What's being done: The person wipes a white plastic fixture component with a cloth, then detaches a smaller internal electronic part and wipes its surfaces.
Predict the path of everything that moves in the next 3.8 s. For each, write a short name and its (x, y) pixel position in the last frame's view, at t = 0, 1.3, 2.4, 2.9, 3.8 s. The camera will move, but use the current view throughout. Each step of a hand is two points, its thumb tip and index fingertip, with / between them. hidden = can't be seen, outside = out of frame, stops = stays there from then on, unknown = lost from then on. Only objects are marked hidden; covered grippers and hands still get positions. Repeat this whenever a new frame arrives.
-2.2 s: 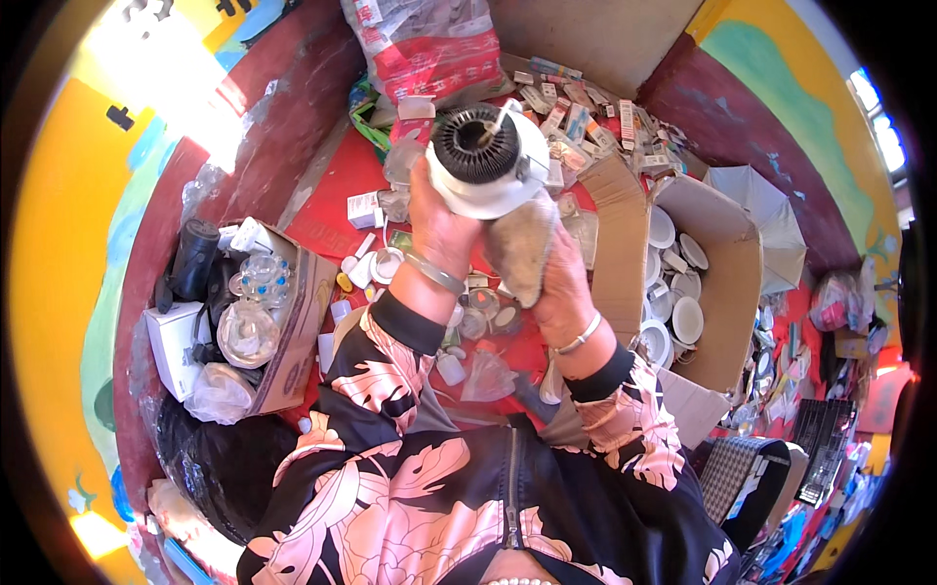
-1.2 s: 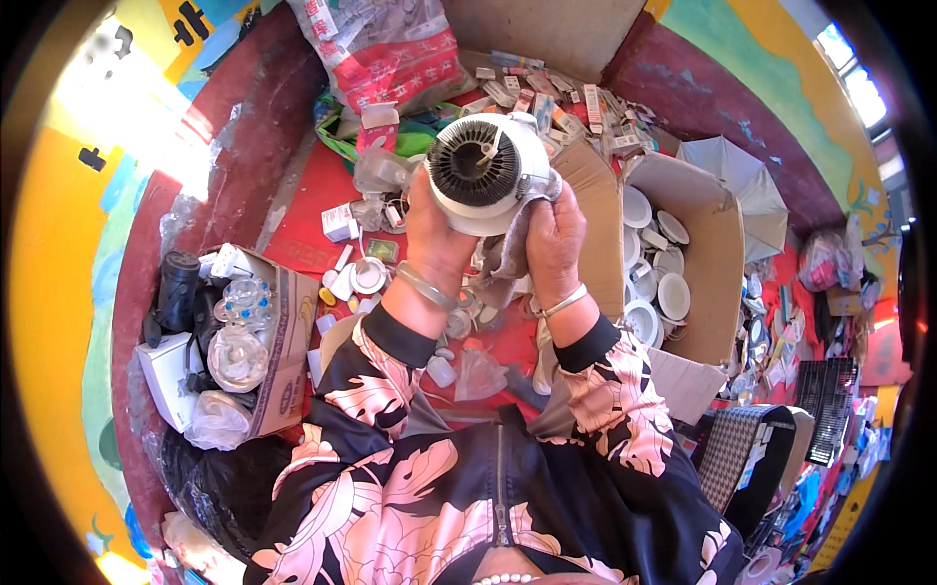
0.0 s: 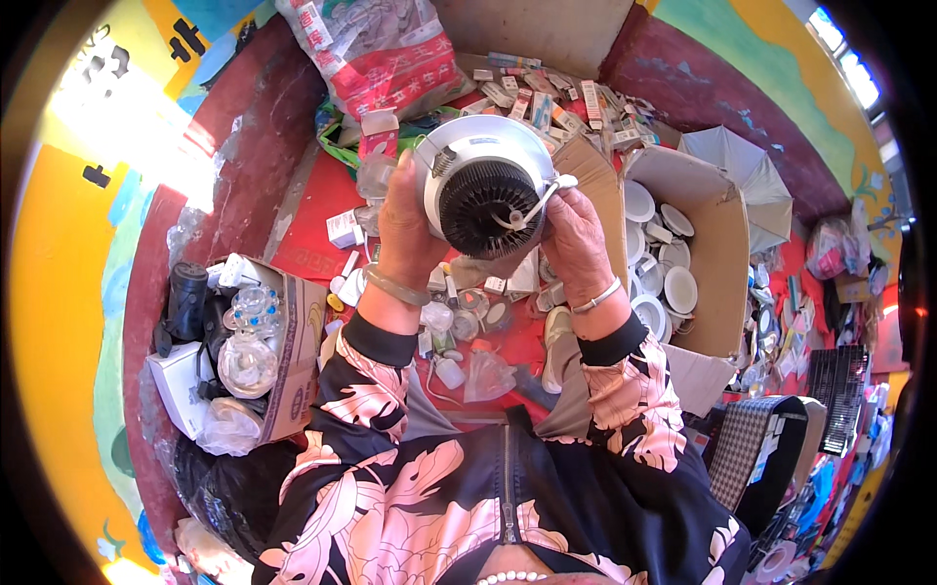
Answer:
white round downlight with black heat sink: (485, 187) (411, 167) (419, 167) (430, 173) (426, 171)
grey-brown cloth: (498, 266) (527, 250) (521, 264) stops
left hand: (404, 153)/(453, 134) (346, 146)/(378, 130) (354, 146)/(382, 132) (368, 143)/(397, 133) (359, 146)/(387, 133)
right hand: (551, 191)/(532, 180) (557, 205)/(541, 206) (530, 206)/(511, 212) (524, 195)/(508, 206) (531, 207)/(511, 203)

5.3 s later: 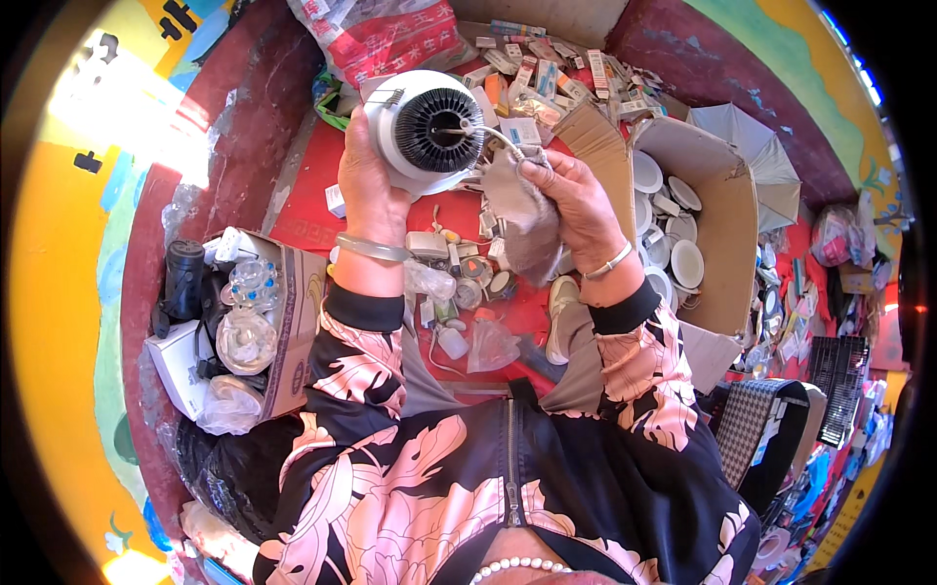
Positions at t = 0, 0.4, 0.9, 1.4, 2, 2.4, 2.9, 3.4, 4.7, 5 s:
white round downlight with black heat sink: (425, 132) (413, 129) (415, 126) (417, 129) (386, 122) (365, 120) (338, 123) (304, 124) (340, 124) (351, 123)
grey-brown cloth: (523, 216) (519, 220) (514, 210) (517, 220) (519, 222) (539, 234) (512, 239) (511, 232) (506, 222) (504, 220)
small white LED driver with blue wires: hidden hidden hidden hidden hidden hidden hidden (487, 225) (501, 193) (519, 177)
left hand: (359, 109)/(389, 95) (346, 112)/(372, 98) (345, 110)/(371, 94) (344, 115)/(371, 99) (315, 121)/(340, 98) (297, 127)/(326, 97) (281, 133)/(306, 103) (258, 141)/(275, 110) (278, 133)/(308, 101) (288, 128)/(312, 102)
right hand: (527, 165)/(513, 161) (533, 175)/(512, 164) (540, 151)/(518, 166) (535, 160)/(515, 165) (538, 172)/(522, 180) (529, 193)/(519, 194) (532, 202)/(507, 194) (521, 206)/(492, 189) (512, 208)/(489, 177) (523, 187)/(501, 168)

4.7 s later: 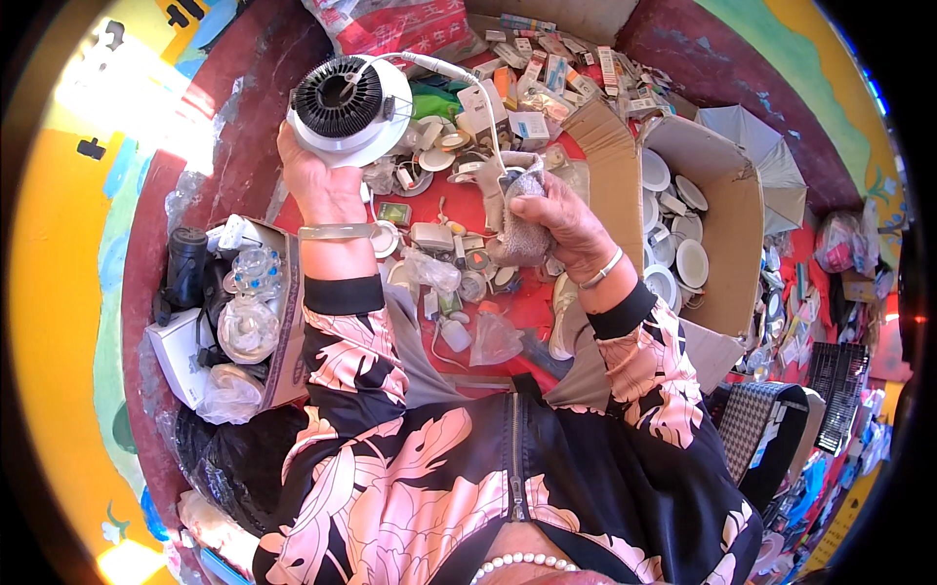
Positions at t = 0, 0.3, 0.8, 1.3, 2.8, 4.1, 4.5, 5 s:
white round downlight with black heat sink: (350, 110) (361, 109) (373, 111) (380, 112) (353, 342) (437, 464) stops
grey-brown cloth: (515, 214) (513, 212) (525, 211) (534, 219) (536, 274) (502, 266) (512, 279) (493, 327)
small white LED driver with blue wires: (511, 184) (529, 169) (531, 172) (533, 175) (495, 206) (512, 298) (503, 302) (488, 323)
left hand: (287, 118)/(317, 87) (296, 113)/(321, 88) (308, 110)/(332, 87) (312, 111)/(337, 87) (294, 324)/(320, 307) (500, 339)/(499, 316) (495, 329)/(492, 328) (484, 346)/(474, 345)
right hand: (522, 199)/(499, 168) (533, 179)/(511, 159) (547, 156)/(532, 141) (550, 151)/(530, 146) (492, 239)/(474, 215) (518, 268)/(507, 258) (542, 247)/(520, 245) (498, 330)/(476, 298)

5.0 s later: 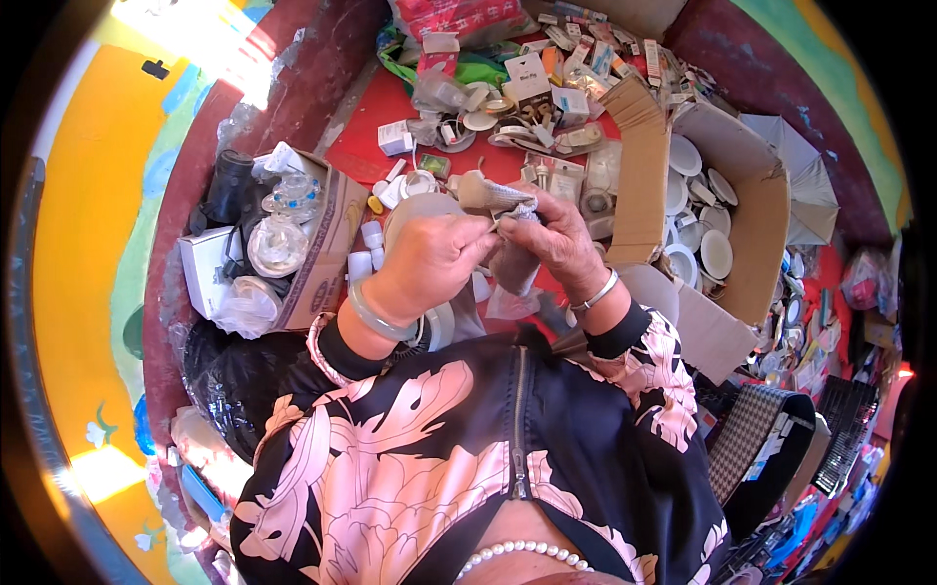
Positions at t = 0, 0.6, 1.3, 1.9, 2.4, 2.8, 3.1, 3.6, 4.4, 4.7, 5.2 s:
grey-brown cloth: (505, 227) (514, 201) (506, 204) (500, 202) (517, 206) (517, 172) (496, 214) (556, 171) (501, 213) (509, 222) (500, 215)
small white LED driver with blue wires: (501, 222) (511, 232) (492, 221) (489, 221) (497, 237) (478, 206) (471, 220) (487, 215) (473, 216) (482, 218) (477, 228)
left hand: (494, 243)/(486, 242) (509, 258)/(495, 228) (488, 245)/(485, 212) (485, 243)/(480, 214) (494, 250)/(482, 235) (467, 231)/(464, 205) (473, 243)/(472, 222) (462, 247)/(458, 214) (465, 243)/(457, 212) (469, 246)/(466, 213) (469, 248)/(466, 218)
right hand: (509, 228)/(493, 199) (517, 201)/(513, 184) (519, 211)/(493, 196) (500, 217)/(487, 196) (525, 197)/(519, 179) (528, 210)/(522, 168) (487, 231)/(481, 190) (583, 165)/(573, 150) (514, 217)/(499, 187) (514, 214)/(511, 197) (507, 225)/(512, 214)

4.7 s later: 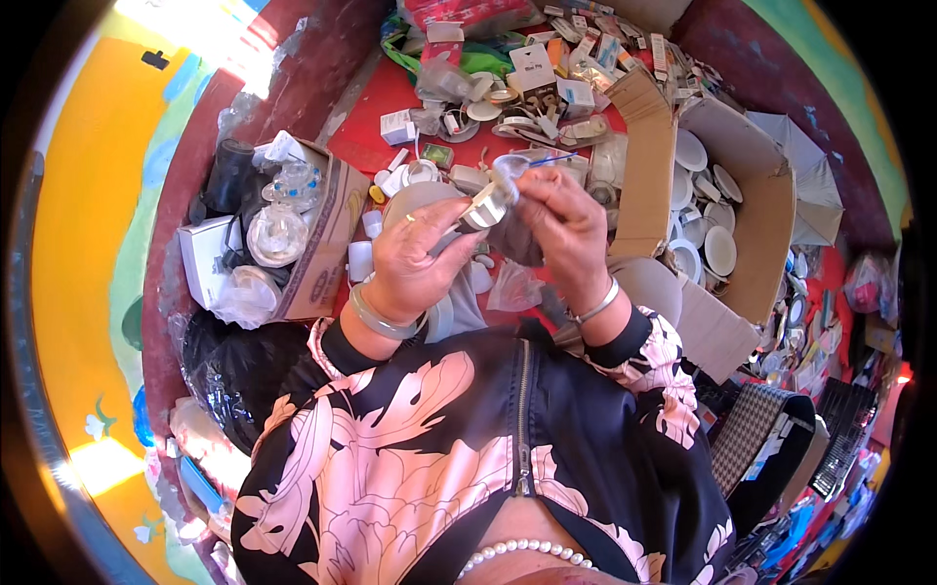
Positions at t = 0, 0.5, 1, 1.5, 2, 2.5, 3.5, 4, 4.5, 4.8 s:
grey-brown cloth: (512, 212) (503, 205) (499, 200) (585, 182) (467, 182) (501, 253) (497, 166) (537, 183) (493, 227) (481, 184)
small white LED driver with blue wires: (485, 208) (479, 217) (473, 220) (448, 174) (441, 179) (493, 223) (471, 199) (463, 181) (467, 198) (465, 204)
left hand: (471, 236)/(468, 202) (471, 239)/(469, 207) (474, 244)/(471, 208) (414, 180)/(429, 178) (432, 194)/(445, 187) (466, 207)/(491, 203) (439, 193)/(471, 203) (420, 177)/(463, 186) (434, 182)/(461, 206) (433, 181)/(465, 200)
right hand: (518, 204)/(515, 187) (510, 215)/(516, 203) (513, 211)/(517, 203) (620, 171)/(623, 155) (484, 216)/(468, 171) (513, 196)/(506, 188) (495, 204)/(481, 176) (548, 186)/(561, 163) (511, 196)/(503, 178) (506, 206)/(490, 184)

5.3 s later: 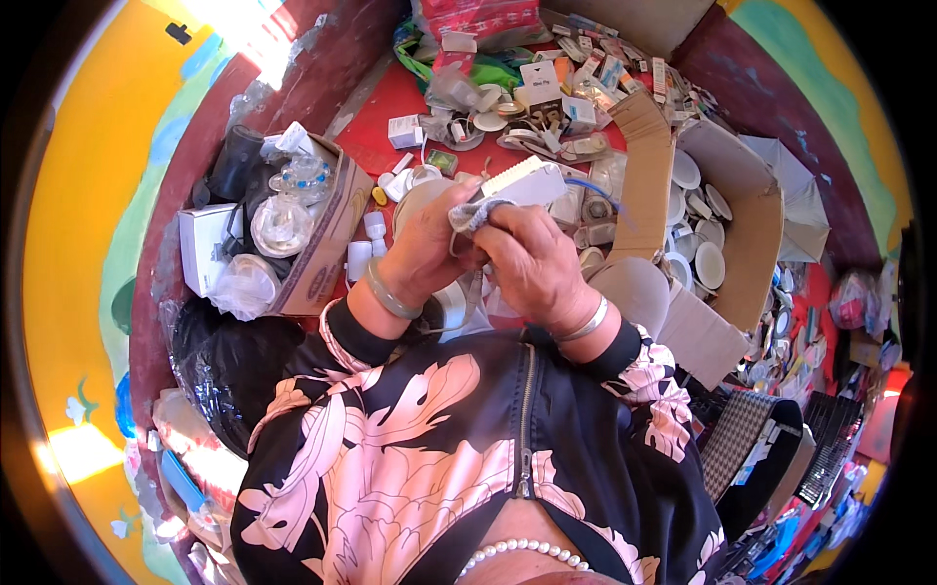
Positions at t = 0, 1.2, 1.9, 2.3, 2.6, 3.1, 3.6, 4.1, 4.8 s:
grey-brown cloth: (474, 218) (571, 280) (572, 303) (606, 298) (579, 302) (588, 297) (565, 315) (560, 309) hidden
small white LED driver with blue wires: (523, 186) (501, 228) (507, 261) (505, 251) (514, 260) (508, 260) (514, 263) (526, 242) (504, 264)
left hand: (465, 175)/(493, 197) (495, 266)/(507, 204) (504, 298)/(521, 252) (517, 275)/(520, 236) (521, 282)/(526, 243) (524, 281)/(523, 241) (514, 279)/(522, 241) (492, 259)/(519, 230) (510, 293)/(522, 253)
right hand: (519, 231)/(498, 212) (563, 245)/(562, 215) (562, 283)/(550, 262) (597, 269)/(599, 249) (563, 278)/(569, 261) (590, 271)/(594, 248) (569, 278)/(570, 262) (560, 257)/(560, 252) (557, 278)/(554, 265)

